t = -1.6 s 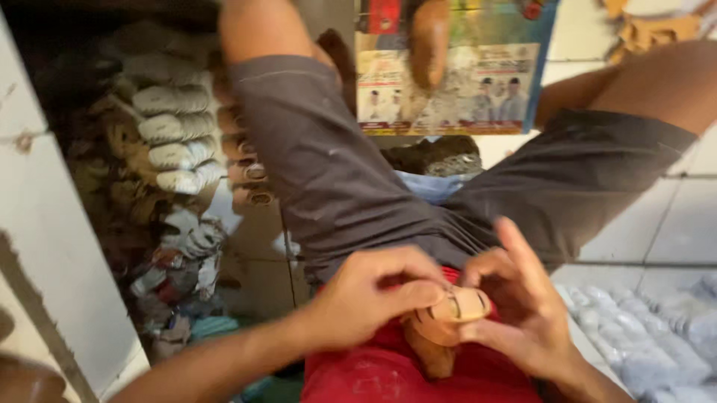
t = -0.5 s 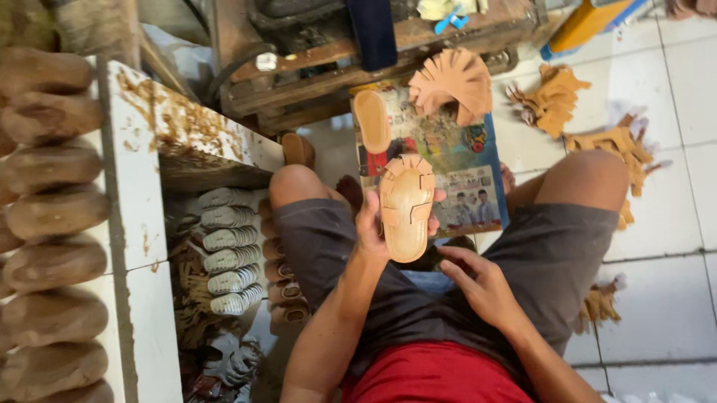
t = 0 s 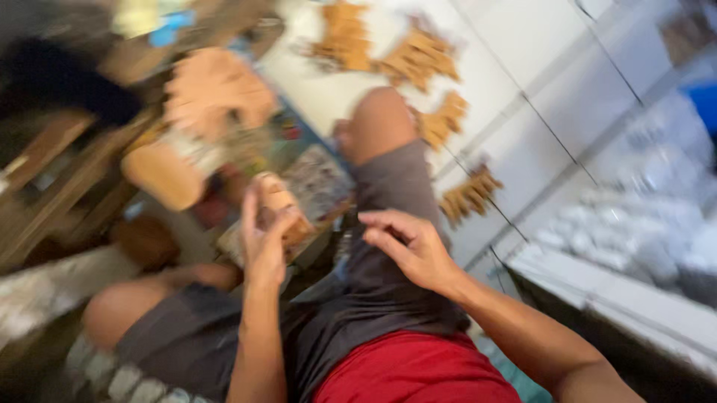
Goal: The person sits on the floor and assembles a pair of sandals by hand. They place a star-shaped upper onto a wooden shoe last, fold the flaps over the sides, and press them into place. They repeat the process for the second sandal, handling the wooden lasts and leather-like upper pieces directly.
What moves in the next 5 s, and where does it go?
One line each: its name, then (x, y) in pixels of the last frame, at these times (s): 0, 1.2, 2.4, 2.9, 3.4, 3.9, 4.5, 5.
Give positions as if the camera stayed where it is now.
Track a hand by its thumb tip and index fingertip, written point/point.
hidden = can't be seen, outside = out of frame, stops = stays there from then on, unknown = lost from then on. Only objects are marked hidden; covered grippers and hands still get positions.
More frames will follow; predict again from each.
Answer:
wooden last with tan sandal upper: (280, 210) (277, 172) (277, 172) (277, 172) (277, 172) (277, 172) (266, 157) (249, 203)
tan heel strap piece: hidden (466, 141) (267, 306) (274, 280) (270, 274) (278, 275) (373, 184) (304, 228)
left hand: (292, 215)/(261, 180) (304, 229)/(300, 216) (290, 276)/(284, 253) (298, 275)/(290, 253) (298, 277)/(290, 255) (312, 275)/(299, 264) (291, 163)/(248, 130) (231, 207)/(238, 192)
right hand: (374, 236)/(366, 220) (450, 151)/(447, 147) (356, 298)/(322, 216) (340, 258)/(334, 185) (329, 256)/(321, 194) (337, 256)/(328, 233) (405, 194)/(396, 195) (340, 232)/(340, 220)

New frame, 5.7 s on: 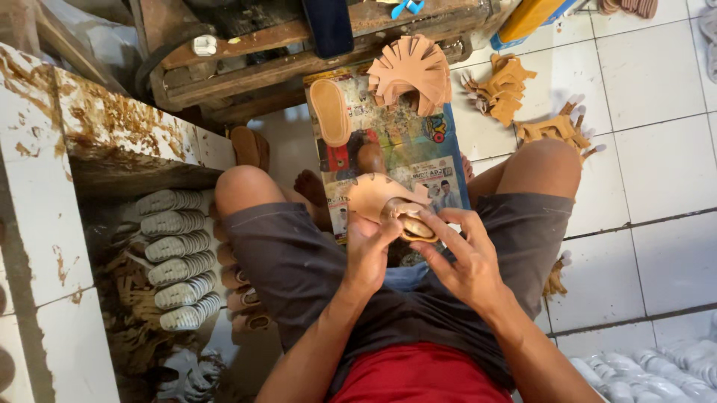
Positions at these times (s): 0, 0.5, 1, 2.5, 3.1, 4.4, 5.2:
wooden last with tan sandal upper: (387, 204) (404, 176) (424, 163) (420, 179) stops
tan heel strap piece: (414, 224) (404, 165) hidden (422, 154) stops
black smartphone: (328, 25) (328, 25) (328, 25) (326, 1) (357, 19) outside outside
small blue plug-in fan: (408, 7) (408, 7) (408, 7) (386, 8) (367, 21) outside outside
left hand: (394, 217)/(397, 191) (434, 191)/(404, 161) (438, 171)/(416, 136) outside outside outside outside
right hand: (418, 245)/(426, 212) (439, 218)/(456, 186) (451, 93)/(456, 83) (388, 17)/outside (382, 30)/(367, 12) (383, 28)/(374, 16) outside

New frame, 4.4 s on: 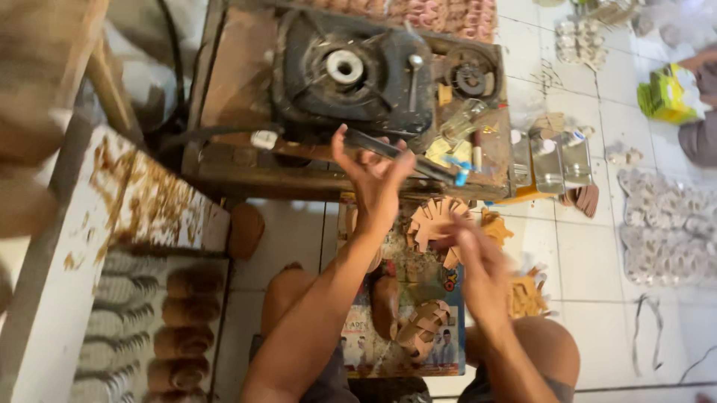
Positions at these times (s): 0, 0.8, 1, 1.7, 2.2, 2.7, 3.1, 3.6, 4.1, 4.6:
wooden last with tan sandal upper: (423, 329) (423, 329) (423, 329) (423, 329) (423, 329) (425, 332) (414, 366) outside (402, 399) outside
tan heel strap piece: (435, 312) (435, 312) (435, 312) (435, 312) (434, 338) (434, 371) (434, 402) outside outside outside
black smartphone: (398, 154) (415, 150) (403, 153) (398, 157) (410, 191) stops
small blue plug-in fan: (460, 171) (435, 118) (416, 127) (407, 128) stops
left hand: (411, 161)/(355, 132) (398, 161)/(396, 152) (389, 165)/(383, 164) (389, 162)/(391, 145) (413, 216)/(405, 188) (446, 327)/(434, 319) (412, 385)/(413, 356) outside/(416, 394) outside/(397, 381) outside
right hand: (466, 234)/(454, 215) (423, 158)/(418, 138) (408, 156)/(402, 140) (432, 207)/(441, 184) (453, 349)/(459, 325) (471, 370)/(484, 341) outside outside outside outside

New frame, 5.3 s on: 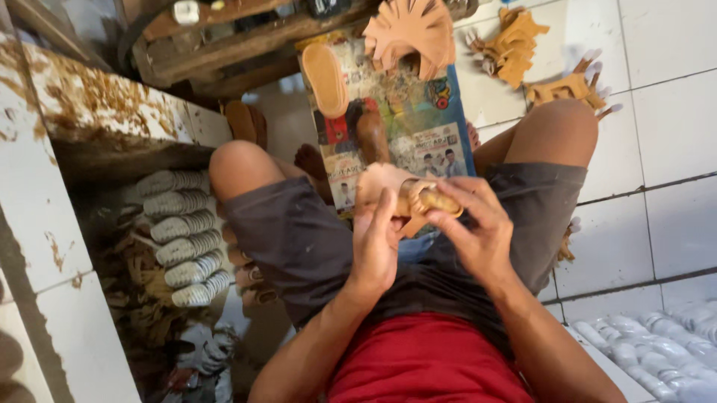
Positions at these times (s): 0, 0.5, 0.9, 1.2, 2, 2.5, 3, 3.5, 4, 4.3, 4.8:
wooden last with tan sandal upper: (401, 193) (384, 213) (382, 214) (389, 205) (381, 211) (411, 127) (442, 109) (344, 136) (291, 195) (297, 196) (300, 192)
tan heel strap piece: (432, 201) (420, 235) (420, 231) (426, 218) (419, 230) (427, 161) (446, 152) (314, 159) (270, 188) (284, 197) (277, 197)
left hand: (396, 194)/(407, 181) (402, 244)/(388, 193) (394, 235)/(381, 197) (383, 219)/(377, 187) (402, 243)/(386, 193) (422, 174)/(403, 160) (431, 168)/(409, 164) (322, 175)/(301, 169) (287, 201)/(272, 195) (288, 201)/(274, 197) (296, 217)/(278, 206)
right hand: (428, 217)/(439, 186) (416, 252)/(431, 220) (410, 252)/(426, 214) (421, 235)/(430, 200) (418, 248)/(428, 213) (456, 155)/(442, 155) (473, 163)/(458, 151) (368, 186)/(369, 165) (284, 191)/(280, 180) (284, 183)/(277, 175) (300, 211)/(280, 172)

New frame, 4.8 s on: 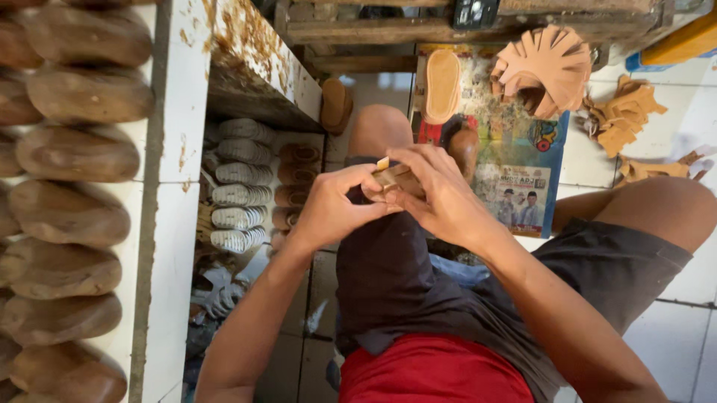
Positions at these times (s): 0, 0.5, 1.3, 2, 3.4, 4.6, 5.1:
wooden last with tan sandal upper: (394, 182) (400, 201) (422, 204) (439, 187) (402, 199) (417, 172) (490, 166)
tan heel strap piece: (379, 179) (381, 203) (384, 205) (432, 210) (375, 199) (381, 201) (471, 223)
left hand: (386, 205)/(374, 188) (384, 230)/(379, 217) (392, 231)/(380, 219) (391, 215)/(436, 210) (385, 219)/(377, 210) (402, 213)/(376, 197) (460, 221)/(457, 146)
right hand: (394, 200)/(392, 157) (392, 222)/(396, 180) (438, 208)/(416, 165) (429, 149)/(421, 160) (392, 182)/(387, 174) (466, 185)/(477, 144) (505, 208)/(493, 146)

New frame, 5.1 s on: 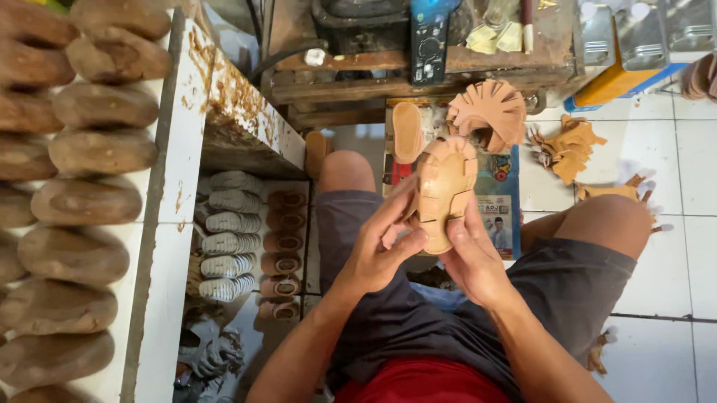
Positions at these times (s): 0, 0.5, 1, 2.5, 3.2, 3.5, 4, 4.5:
wooden last with tan sandal upper: (444, 190) (449, 198) (421, 196) (473, 211) (435, 283) (417, 314) (419, 320) (421, 326)
tan heel strap piece: (435, 240) (442, 242) (426, 214) (477, 260) (438, 320) (420, 344) (421, 347) (409, 354)
left hand: (424, 237)/(415, 177) (441, 234)/(431, 183) (392, 175)/(429, 167) (468, 256)/(447, 189) (421, 271)/(434, 255) (412, 304)/(417, 296) (422, 305)/(420, 302) (409, 295)/(422, 293)
right hand: (459, 222)/(447, 176) (455, 226)/(454, 181) (493, 227)/(499, 185) (507, 251)/(477, 204) (449, 279)/(439, 249) (430, 301)/(414, 275) (433, 307)/(423, 294) (450, 312)/(433, 291)

